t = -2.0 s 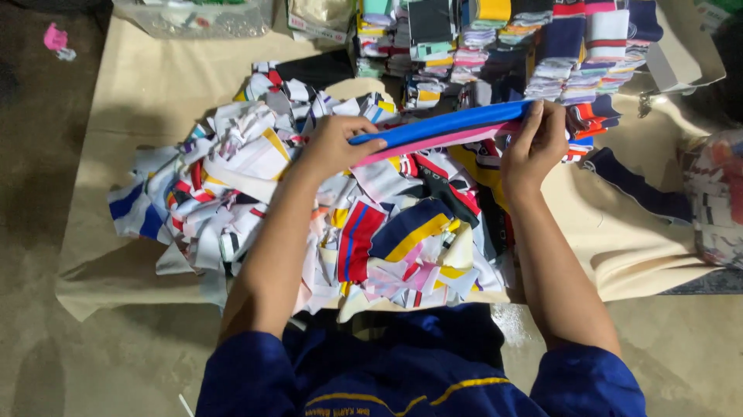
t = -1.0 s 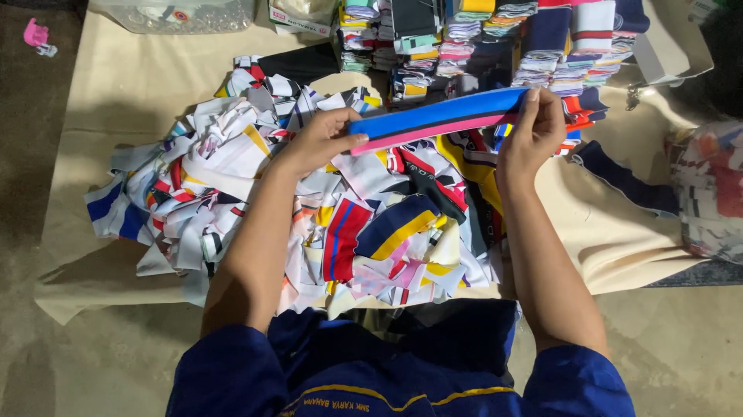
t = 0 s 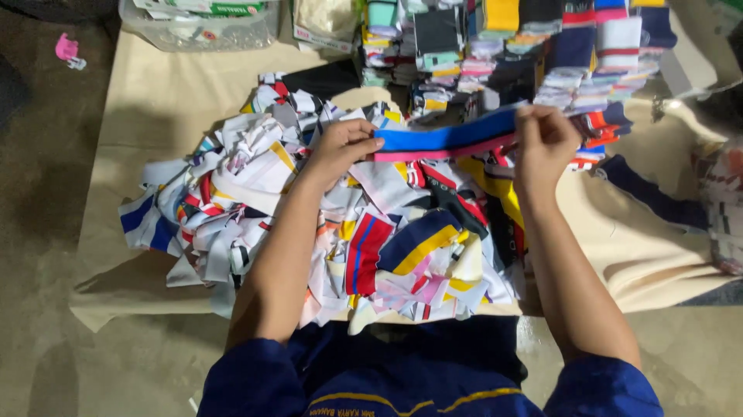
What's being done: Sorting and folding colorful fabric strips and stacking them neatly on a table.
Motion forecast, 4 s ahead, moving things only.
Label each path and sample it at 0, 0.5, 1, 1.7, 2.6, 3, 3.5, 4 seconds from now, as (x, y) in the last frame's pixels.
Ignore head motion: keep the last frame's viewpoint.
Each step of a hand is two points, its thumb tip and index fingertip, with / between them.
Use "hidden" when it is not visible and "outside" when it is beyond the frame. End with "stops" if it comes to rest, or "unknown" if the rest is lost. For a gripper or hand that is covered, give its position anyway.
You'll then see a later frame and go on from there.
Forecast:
blue and pink striped fabric strip: (447, 140) (379, 142) (407, 146) (397, 153) (408, 151) (409, 152) (408, 152) (416, 150)
left hand: (381, 143)/(384, 136) (385, 130)/(386, 138) (379, 141)/(386, 137) (389, 157)/(403, 141) (392, 151)/(394, 148) (388, 156)/(389, 156) (384, 150)/(382, 155) (392, 156)/(387, 157)
right hand: (515, 113)/(514, 112) (386, 137)/(382, 133) (449, 137)/(454, 114) (418, 164)/(417, 152) (426, 166)/(425, 151) (433, 163)/(431, 151) (437, 157)/(434, 146) (444, 155)/(447, 141)

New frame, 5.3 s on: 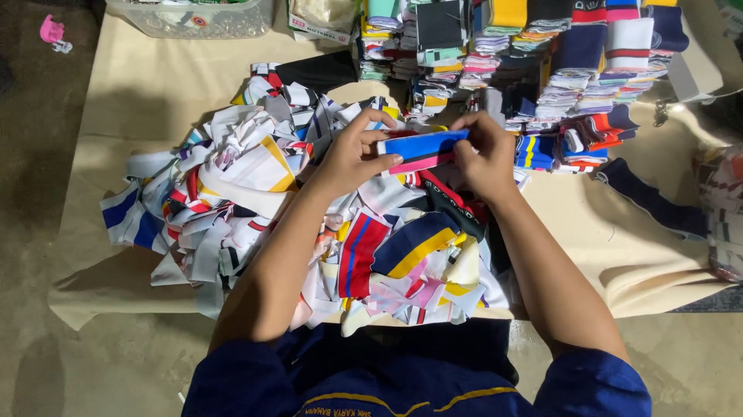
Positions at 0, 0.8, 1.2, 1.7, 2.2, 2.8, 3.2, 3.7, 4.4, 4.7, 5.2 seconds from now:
blue and pink striped fabric strip: (423, 149) (410, 172) (416, 163) (395, 170) (399, 164) (394, 169) (397, 165) (401, 160) (410, 160) stops
left hand: (400, 161)/(397, 124) (399, 166)/(411, 163) (400, 171)/(412, 165) (402, 139)/(390, 174) (401, 164)/(405, 147) (403, 170)/(411, 161) (405, 171)/(409, 159) (405, 163)/(407, 155) (399, 163)/(403, 161) (396, 158)/(403, 160) (398, 157)/(402, 156)
right hand: (460, 144)/(449, 126) (416, 174)/(411, 162) (434, 144)/(433, 140) (400, 161)/(400, 131) (441, 163)/(429, 148) (415, 175)/(412, 152) (418, 168)/(417, 161) (416, 167)/(419, 159) (418, 166)/(426, 163) (422, 161)/(430, 162) (419, 160)/(417, 151)

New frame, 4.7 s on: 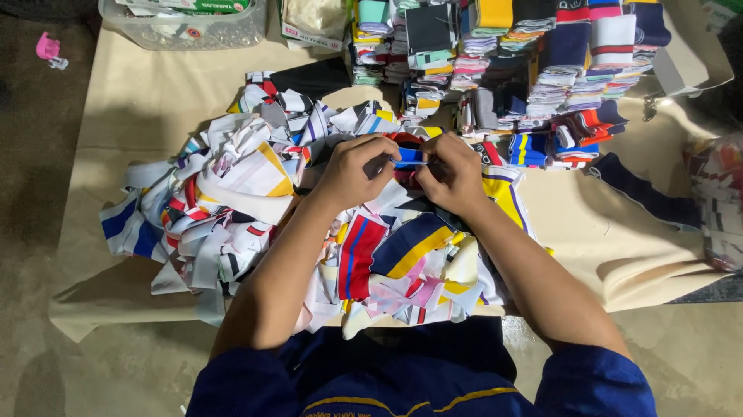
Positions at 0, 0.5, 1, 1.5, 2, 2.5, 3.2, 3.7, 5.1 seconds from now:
left hand: (391, 161)/(397, 162) (392, 160)/(397, 158) (390, 156)/(402, 149) (399, 153)/(407, 142) (401, 160)/(405, 150) (400, 163)/(401, 150) (400, 148)/(405, 143) (389, 153)/(397, 143) (395, 160)/(401, 151)
right hand: (417, 162)/(424, 163) (413, 162)/(411, 153) (419, 162)/(415, 151) (409, 166)/(410, 150) (419, 157)/(414, 149) (401, 166)/(402, 157) (406, 161)/(404, 151) (410, 163)/(405, 151) (423, 156)/(409, 149)

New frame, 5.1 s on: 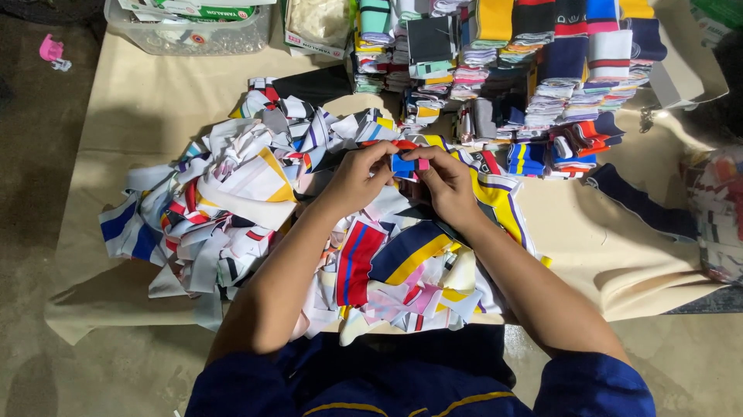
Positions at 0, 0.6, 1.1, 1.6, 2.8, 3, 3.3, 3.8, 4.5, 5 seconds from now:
blue and pink striped fabric strip: (406, 166) (407, 164) (407, 162) (402, 162) (403, 163) (402, 164) (401, 162) (406, 156) (407, 159) (446, 130)
left hand: (395, 166)/(401, 157) (400, 167)/(404, 170) (398, 169)/(404, 142) (398, 167)/(402, 146) (401, 159)/(391, 165) (400, 158)/(384, 167) (414, 167)/(395, 167) (396, 158)/(391, 169) (392, 153)/(390, 162) (438, 135)/(433, 129)
right hand: (422, 163)/(409, 156) (423, 158)/(407, 151) (423, 157)/(405, 152) (421, 166)/(398, 160) (402, 168)/(401, 162) (405, 167)/(400, 165) (408, 168)/(404, 164) (421, 156)/(416, 154) (417, 166)/(413, 160) (451, 138)/(449, 133)

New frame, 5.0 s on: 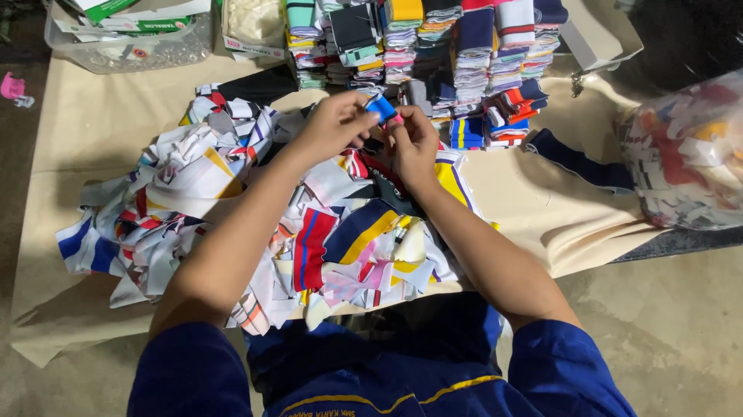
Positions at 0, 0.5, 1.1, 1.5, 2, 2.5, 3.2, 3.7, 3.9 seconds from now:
blue and pink striped fabric strip: (383, 111) (415, 125) (407, 111) (399, 113) (411, 92) (402, 76) (442, 85) (438, 75) (438, 75)
left hand: (376, 117)/(373, 113) (420, 128)/(432, 117) (402, 106)/(398, 114) (396, 107)/(394, 115) (414, 107)/(412, 112) (402, 79)/(393, 77) (443, 78)/(426, 69) (433, 72)/(426, 81) (414, 76)/(409, 89)
right hand: (393, 119)/(389, 114) (439, 105)/(446, 99) (457, 91)/(454, 92) (409, 114)/(405, 124) (420, 103)/(409, 110) (423, 105)/(411, 129) (415, 108)/(406, 127) (424, 112)/(414, 131) (424, 109)/(413, 131)

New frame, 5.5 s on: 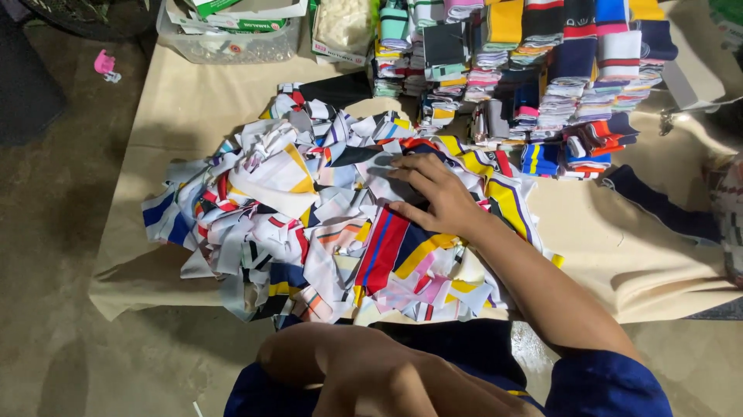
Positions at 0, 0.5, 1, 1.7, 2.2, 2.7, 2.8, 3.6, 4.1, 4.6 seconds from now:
white fabric strip with dark stripe: hidden hidden hidden hidden hidden hidden hidden hidden (320, 124) (413, 164)
right hand: (387, 203)/(389, 177) (389, 199)/(389, 176) (392, 202)/(389, 177) (424, 173)/(421, 160) (451, 202)/(447, 177) (484, 193)/(501, 178) (493, 168)/(504, 160) (419, 171)/(415, 160) (423, 172)/(419, 164) (436, 164)/(437, 127)

